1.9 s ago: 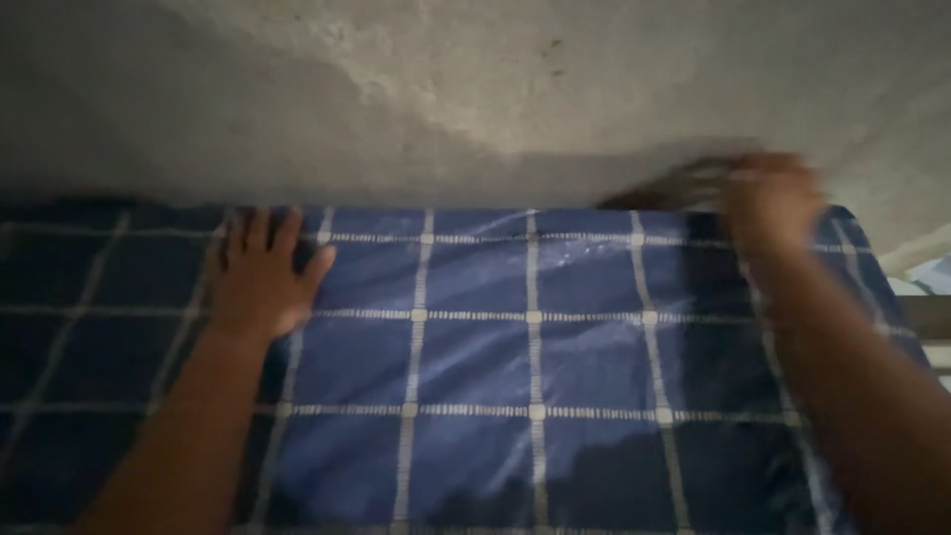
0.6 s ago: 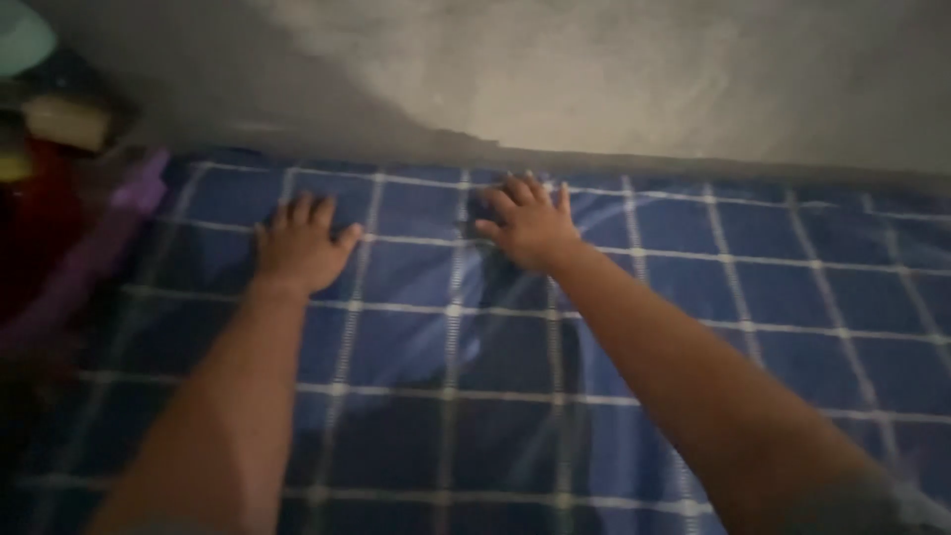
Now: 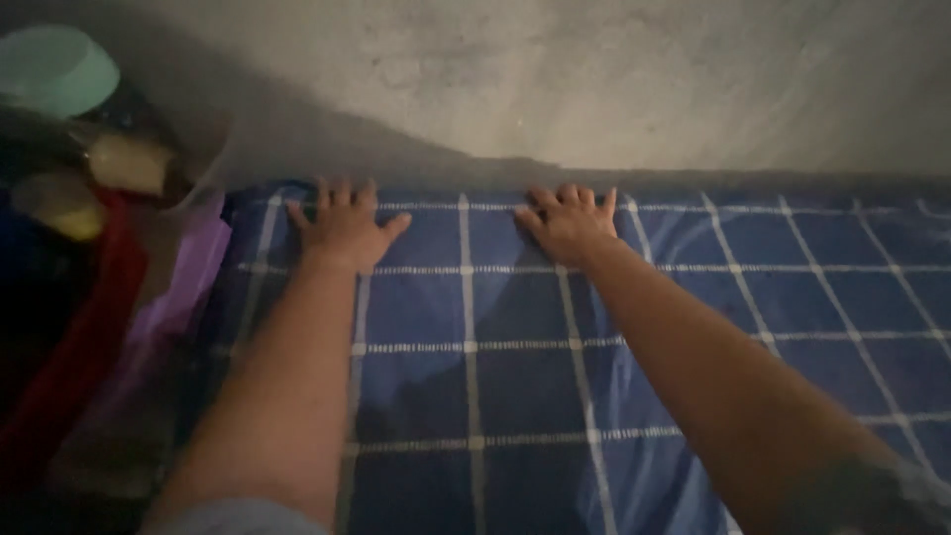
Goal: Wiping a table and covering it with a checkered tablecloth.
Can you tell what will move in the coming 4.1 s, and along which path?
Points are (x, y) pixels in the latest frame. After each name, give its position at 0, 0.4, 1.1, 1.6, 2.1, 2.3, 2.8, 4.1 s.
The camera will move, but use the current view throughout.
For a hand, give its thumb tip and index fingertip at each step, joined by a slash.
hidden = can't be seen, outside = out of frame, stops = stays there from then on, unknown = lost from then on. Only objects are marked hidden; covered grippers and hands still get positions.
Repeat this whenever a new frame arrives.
white checkered rag: hidden hidden outside outside (383, 303) (430, 354) (428, 342) (640, 247)
left hand: (407, 217)/(366, 179) (355, 227)/(307, 192) (216, 228)/(166, 187) outside (383, 425)/(346, 366) (433, 412)/(411, 370) (349, 360)/(332, 329) (412, 244)/(378, 209)
right hand: (516, 214)/(530, 194) (366, 268)/(380, 220) (346, 275)/(366, 222) outside (420, 294)/(432, 246) (480, 349)/(494, 291) (362, 368)/(380, 312) (615, 270)/(607, 233)

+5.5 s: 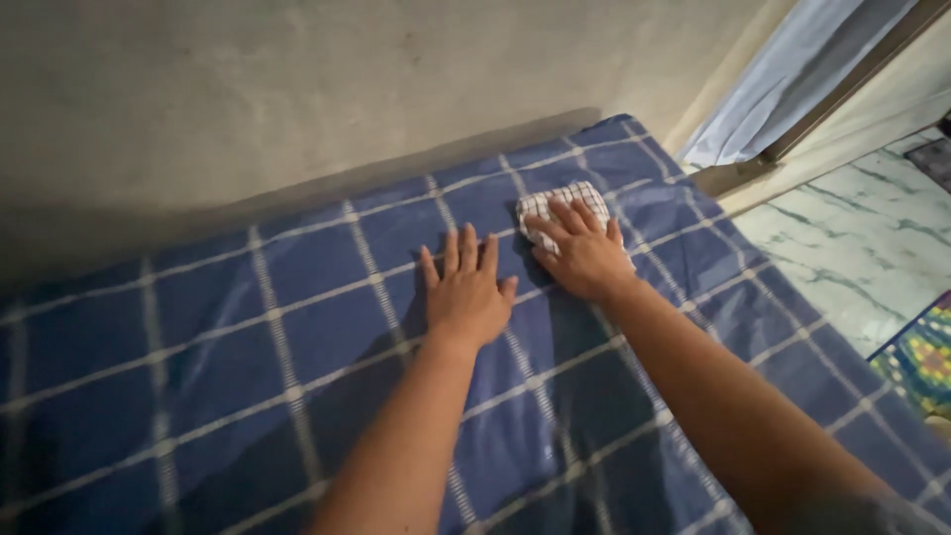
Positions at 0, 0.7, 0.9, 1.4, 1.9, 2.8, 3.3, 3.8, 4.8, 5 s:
blue checkered tablecloth: (386, 446) (408, 377) (399, 369) (404, 370) (382, 448) stops
white checkered rag: (569, 226) (579, 186) (580, 183) (581, 173) (592, 172) (587, 220) (654, 273) (641, 400) (734, 479) outside
left hand: (510, 275)/(486, 231) (592, 209)/(569, 175) (594, 205)/(571, 172) (597, 197)/(571, 162) (530, 210)/(501, 180) (495, 282)/(472, 248) (479, 329)/(454, 295) (495, 480)/(474, 425) outside/(580, 490) outside/(516, 514)
right hand: (533, 254)/(526, 219) (623, 136)/(638, 144) (617, 134)/(631, 148) (612, 128)/(619, 130) (549, 204)/(556, 155) (552, 236)/(546, 205) (606, 279)/(607, 252) (586, 428)/(577, 381) (688, 511)/(681, 456) outside

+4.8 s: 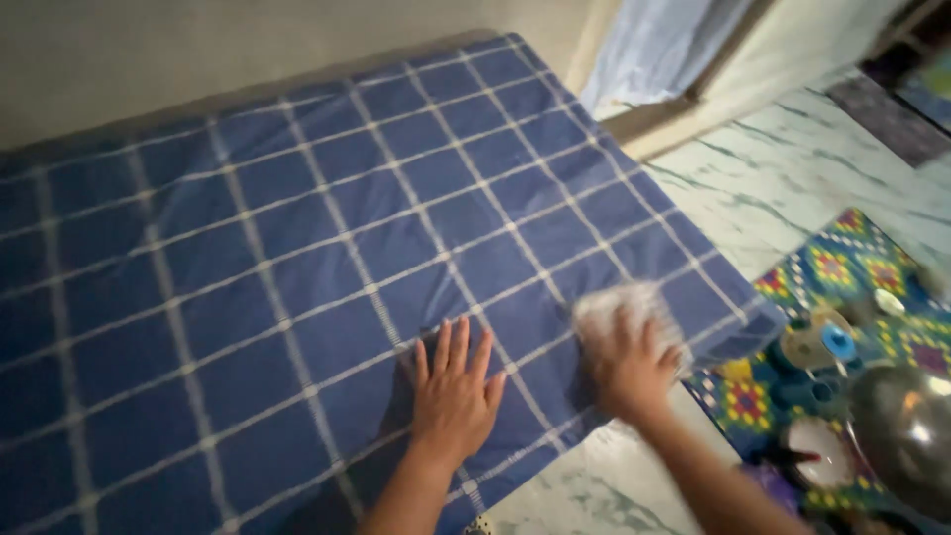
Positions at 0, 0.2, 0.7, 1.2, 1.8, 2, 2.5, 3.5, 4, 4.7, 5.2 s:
blue checkered tablecloth: (319, 290) (319, 290) (319, 290) (319, 290) (203, 429) (203, 433) (122, 506) outside outside stops
white checkered rag: (629, 333) (496, 439) (311, 490) (123, 527) outside outside outside outside outside (442, 497) (286, 530)
left hand: (501, 374)/(484, 328) (453, 389)/(427, 342) (249, 497)/(204, 457) outside outside outside outside outside outside outside outside
right hand: (591, 363)/(587, 319) (495, 491)/(465, 453) outside outside outside outside outside outside outside outside/(398, 488) outside

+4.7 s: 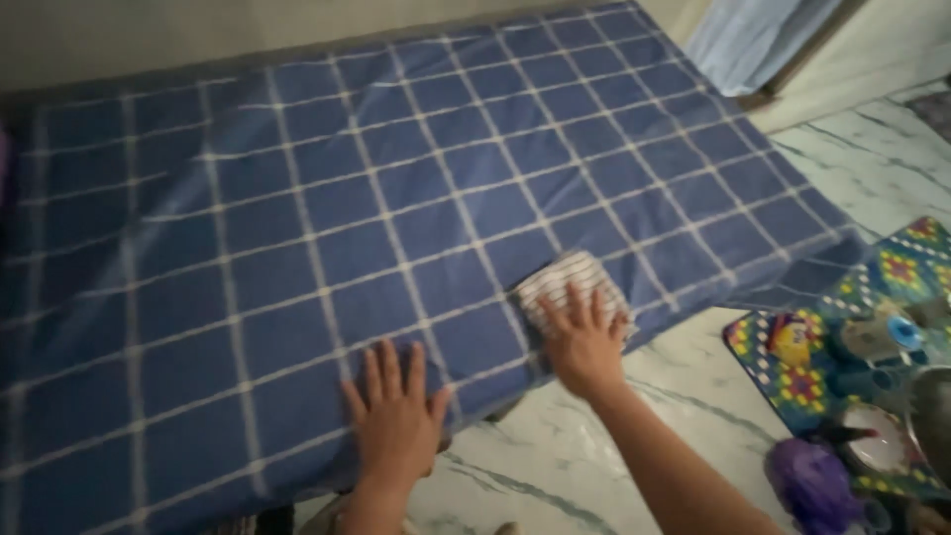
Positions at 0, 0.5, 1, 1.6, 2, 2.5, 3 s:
white checkered rag: (575, 302) (464, 307) (322, 269) (244, 209) (242, 201) (356, 183) (511, 222)
left hand: (449, 386)/(414, 343) (400, 344)/(368, 310) (232, 233)/(192, 214) (159, 185)/(103, 177) (154, 143)/(113, 124) (338, 197)/(331, 172) (491, 240)/(484, 206)
right hand: (548, 336)/(540, 295) (454, 352)/(433, 314) (306, 316)/(284, 289) (225, 255)/(205, 225) (216, 243)/(200, 212) (317, 228)/(321, 189) (470, 258)/(478, 222)

